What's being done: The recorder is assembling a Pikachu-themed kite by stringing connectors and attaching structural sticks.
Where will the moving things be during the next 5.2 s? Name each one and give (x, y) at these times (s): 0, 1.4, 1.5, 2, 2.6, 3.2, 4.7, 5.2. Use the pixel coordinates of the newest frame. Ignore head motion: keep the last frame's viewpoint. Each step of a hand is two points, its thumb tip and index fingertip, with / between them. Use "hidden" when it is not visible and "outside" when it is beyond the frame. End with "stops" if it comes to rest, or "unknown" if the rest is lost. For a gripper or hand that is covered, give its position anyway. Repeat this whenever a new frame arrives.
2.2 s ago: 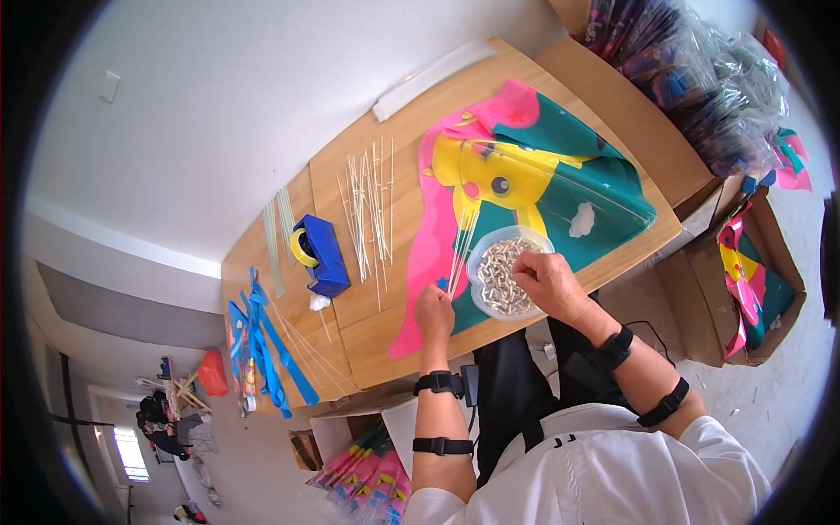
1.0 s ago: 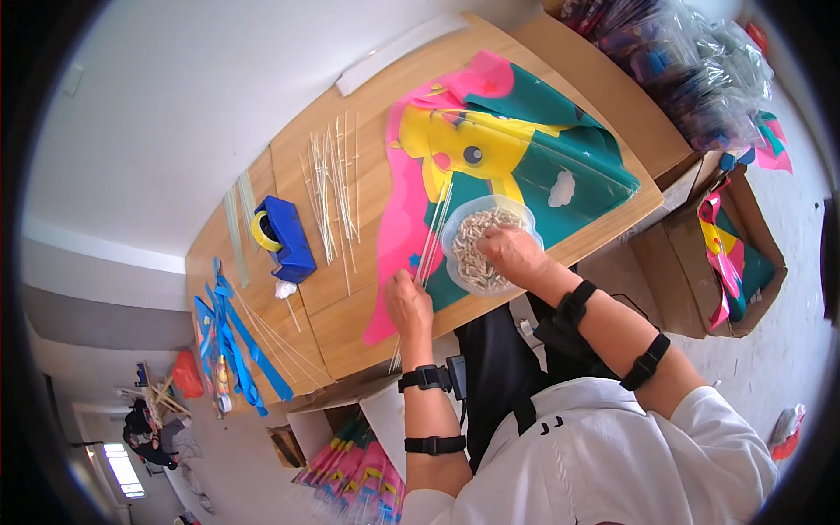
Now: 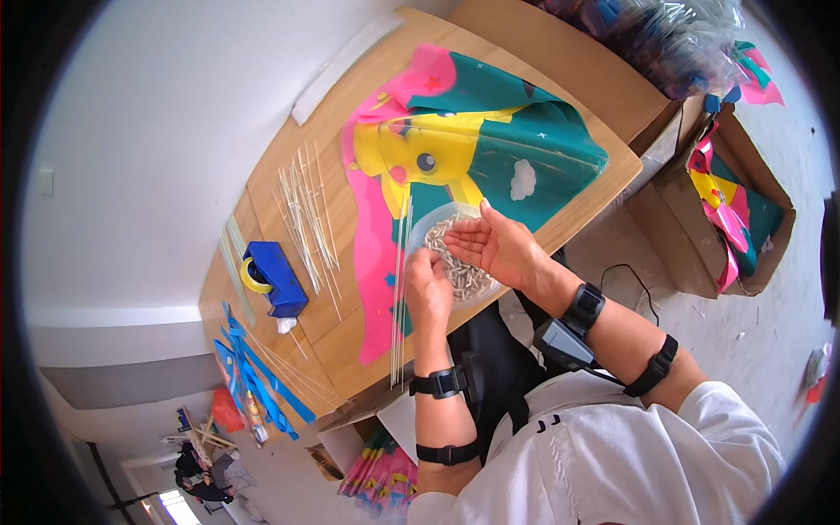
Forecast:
handful of small white connectors: hidden (453, 257) (456, 253) (478, 226) (470, 235) (465, 253) (459, 262) (455, 262)
left hand: (437, 263)/(436, 260) (439, 256)/(439, 244) (432, 255)/(432, 244) (477, 266)/(476, 251) (470, 271)/(471, 259) (448, 247)/(447, 245) (444, 249)/(440, 247) (434, 261)/(427, 247)
right hand: (483, 204)/(457, 226) (481, 219)/(446, 240) (484, 216)/(446, 236) (509, 194)/(466, 206) (501, 197)/(458, 211) (483, 214)/(449, 230) (466, 220)/(442, 236) (442, 242)/(450, 249)

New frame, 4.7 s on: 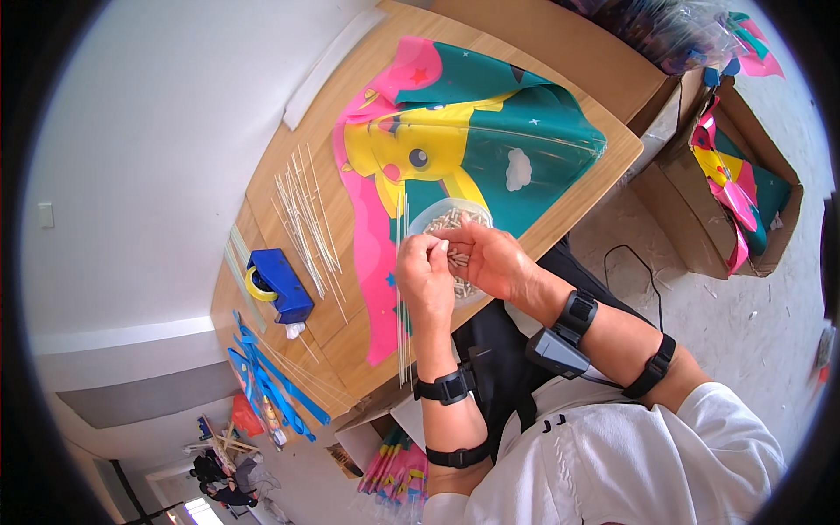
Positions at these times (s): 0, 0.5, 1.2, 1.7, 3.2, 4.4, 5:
handful of small white connectors: (458, 259) (454, 259) (448, 260) (451, 264) (461, 245) (491, 227) (495, 230)
left hand: (441, 246)/(438, 244) (432, 260)/(423, 246) (431, 261)/(432, 249) (429, 256)/(425, 249) (441, 263)/(438, 253) (481, 268)/(481, 251) (469, 259)/(465, 260)
right hand: (462, 215)/(439, 233) (440, 239)/(448, 246) (472, 205)/(423, 236) (449, 225)/(428, 247) (491, 190)/(424, 217) (520, 178)/(454, 192) (521, 183)/(458, 198)

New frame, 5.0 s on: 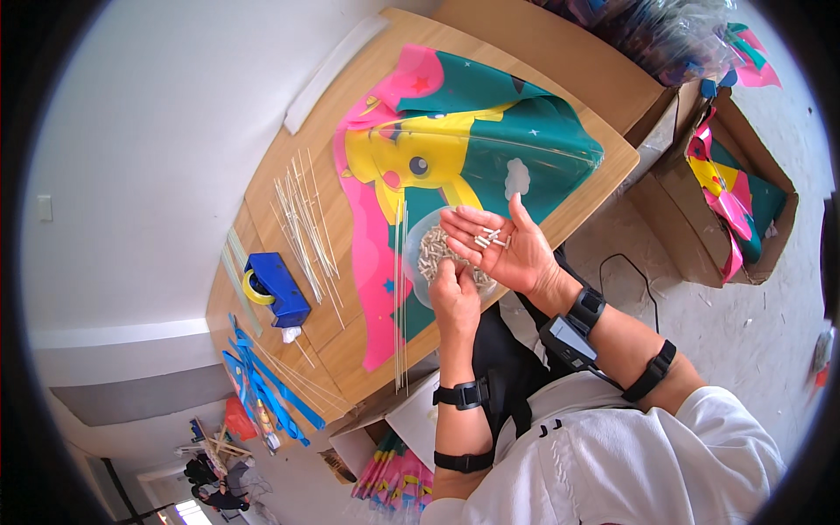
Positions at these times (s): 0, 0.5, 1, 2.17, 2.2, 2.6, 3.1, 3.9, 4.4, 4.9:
handful of small white connectors: (492, 239) (489, 238) (491, 240) (489, 237) (490, 237) (486, 241) (472, 269) (478, 263) hidden hidden
left hand: (465, 268)/(462, 268) (465, 271)/(460, 277) (463, 268)/(461, 275) (465, 268)/(461, 264) (468, 268)/(464, 263) (465, 257)/(460, 256) (437, 267)/(434, 262) (385, 293)/(382, 294) (420, 349)/(415, 339) (427, 350)/(423, 332)
right hand: (518, 193)/(456, 207) (511, 195)/(457, 206) (491, 207)/(459, 206) (504, 195)/(465, 209) (504, 196)/(465, 211) (497, 202)/(465, 217) (455, 253)/(462, 255) (462, 244)/(466, 247) (457, 252)/(455, 258) (465, 266)/(462, 266)

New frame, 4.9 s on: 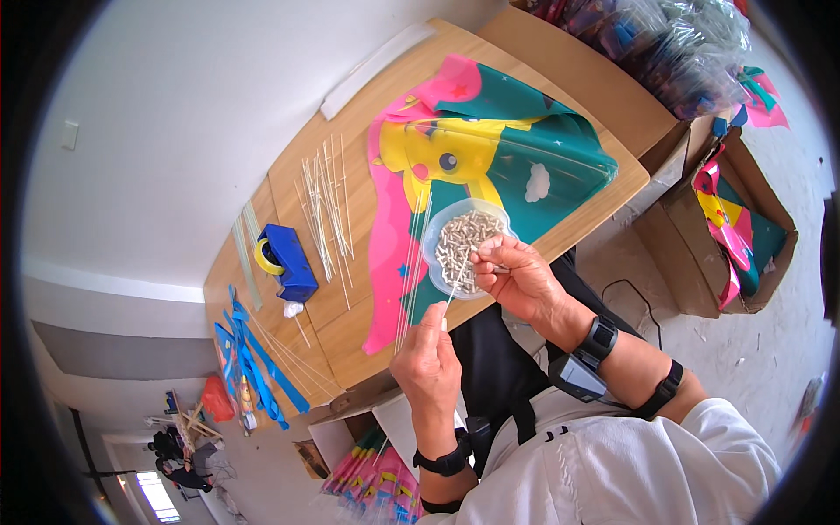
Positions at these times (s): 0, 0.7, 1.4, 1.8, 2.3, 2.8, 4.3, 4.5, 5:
long thin white stick: (440, 322) (449, 321) (460, 326) (447, 324) (390, 262) (376, 246) (376, 258) stops
long thin white stick: hidden hidden hidden hidden hidden hidden (390, 269) (401, 289) (436, 323)
left hand: (439, 324)/(439, 301) (444, 328)/(448, 301) (466, 329)/(466, 316) (460, 323)/(458, 322) (405, 279)/(405, 280) (404, 266)/(401, 269) (389, 274)/(388, 271) (398, 296)/(398, 282) (437, 332)/(439, 308)
right hand: (485, 247)/(483, 247) (485, 258)/(479, 253) (499, 272)/(496, 264) (490, 273)/(491, 270) (474, 275)/(470, 282) (487, 254)/(478, 260) (492, 237)/(492, 242) (489, 236)/(488, 241) (487, 241)/(479, 238)

